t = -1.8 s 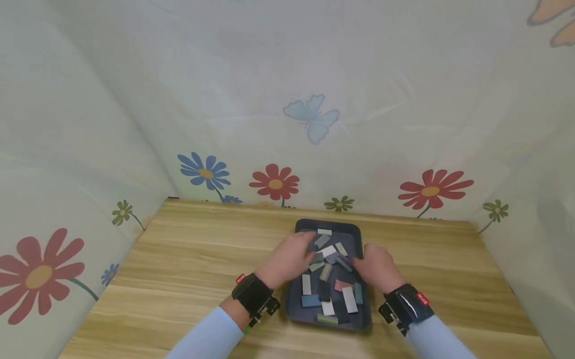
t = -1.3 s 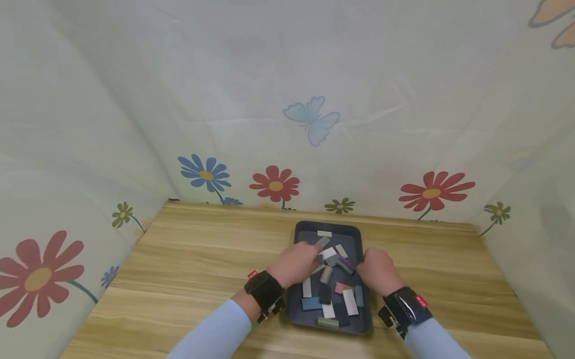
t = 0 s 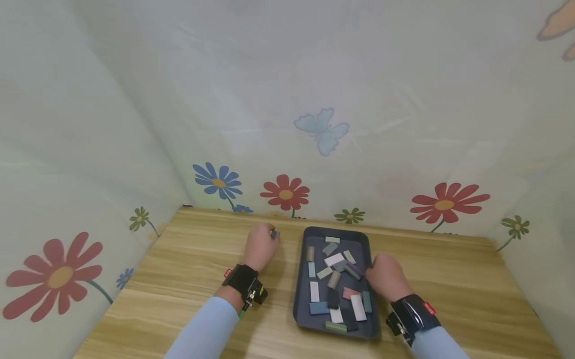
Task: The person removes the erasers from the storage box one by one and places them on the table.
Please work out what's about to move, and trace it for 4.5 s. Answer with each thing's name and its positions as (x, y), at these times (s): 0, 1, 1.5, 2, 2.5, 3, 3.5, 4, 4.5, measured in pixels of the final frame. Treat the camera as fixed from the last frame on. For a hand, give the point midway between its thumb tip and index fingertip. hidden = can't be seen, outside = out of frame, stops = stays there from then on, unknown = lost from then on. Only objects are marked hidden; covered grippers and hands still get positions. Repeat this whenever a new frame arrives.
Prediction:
gray eraser: (274, 234) (273, 243) stops
tan eraser: (311, 253) (311, 253) hidden hidden hidden (305, 222) (260, 229) hidden hidden
left hand: (282, 231) (287, 242) (327, 250) (330, 256) (327, 249) (312, 232) (269, 231) (268, 237) (274, 231)

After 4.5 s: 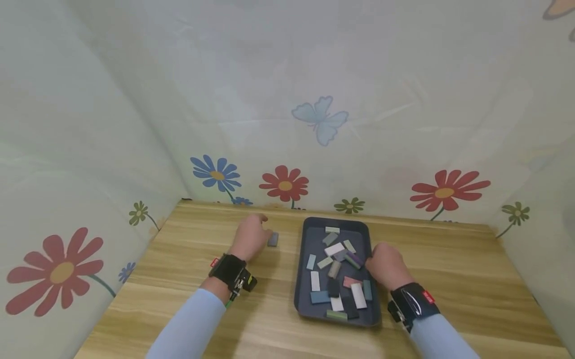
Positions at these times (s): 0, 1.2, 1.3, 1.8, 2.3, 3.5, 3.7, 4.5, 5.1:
white eraser: (314, 281) hidden hidden hidden (289, 233) hidden hidden (248, 236) (248, 236)
left hand: (274, 223) (325, 276) (324, 276) (323, 276) (297, 231) (260, 228) (259, 229) (297, 226) (330, 278)

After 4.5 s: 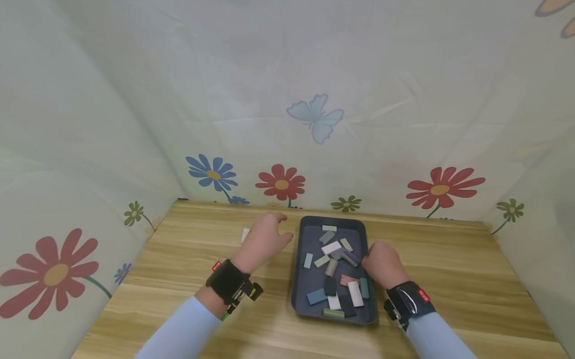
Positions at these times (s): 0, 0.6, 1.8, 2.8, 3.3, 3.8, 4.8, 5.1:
blue eraser: (316, 296) (316, 296) (321, 294) (247, 220) (234, 229) (233, 231) stops
left hand: (294, 225) (327, 276) (320, 291) (255, 219) (240, 232) (237, 233) (329, 254) (338, 266)

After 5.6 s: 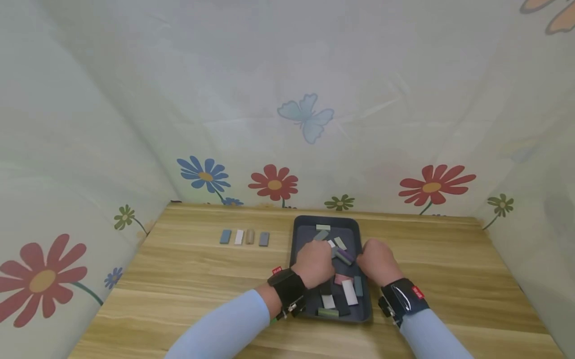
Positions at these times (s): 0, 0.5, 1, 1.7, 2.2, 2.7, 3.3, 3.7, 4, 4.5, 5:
black eraser: (325, 288) (325, 288) (325, 288) (325, 288) (325, 288) (325, 288) (325, 288) (325, 288) (325, 286) (325, 287) (315, 269)
left hand: (330, 263) (329, 261) (312, 248) (229, 224) (218, 233) (220, 233) (279, 220) (326, 269) (330, 282) (329, 285) (322, 268)

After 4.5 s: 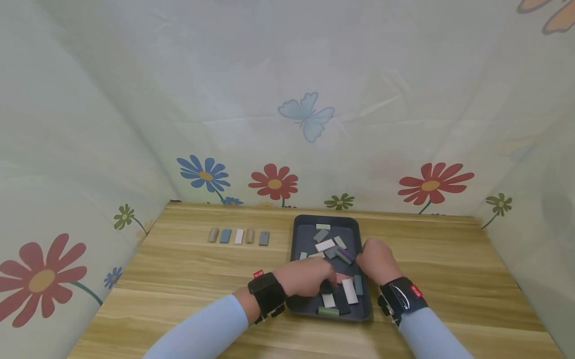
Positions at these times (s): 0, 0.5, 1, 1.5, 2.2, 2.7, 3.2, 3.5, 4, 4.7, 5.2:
black eraser: (325, 286) (316, 268) (266, 232) (261, 247) (262, 257) (261, 259) stops
pale green eraser: (316, 255) (316, 255) (316, 255) (316, 255) (316, 255) (316, 255) hidden hidden hidden hidden (276, 227)
left hand: (329, 284) (322, 267) (278, 233) (266, 245) (265, 243) (299, 226) (330, 244) (332, 253) (329, 261) (329, 272) (285, 226)

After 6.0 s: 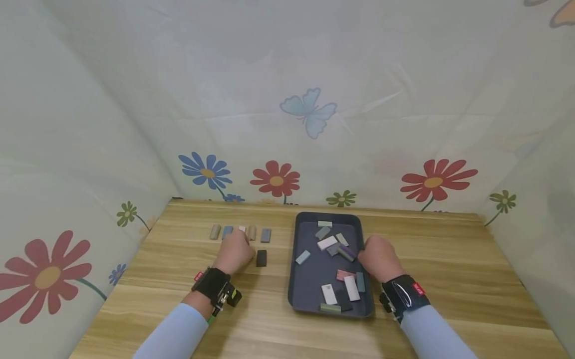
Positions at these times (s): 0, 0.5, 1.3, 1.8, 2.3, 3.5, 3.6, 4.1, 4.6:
light blue eraser: (303, 256) (303, 256) hidden hidden hidden (239, 223) (236, 228) hidden hidden
left hand: (252, 250) (257, 247) (325, 251) (320, 261) (318, 262) (248, 220) (245, 225) (241, 244) (238, 245)

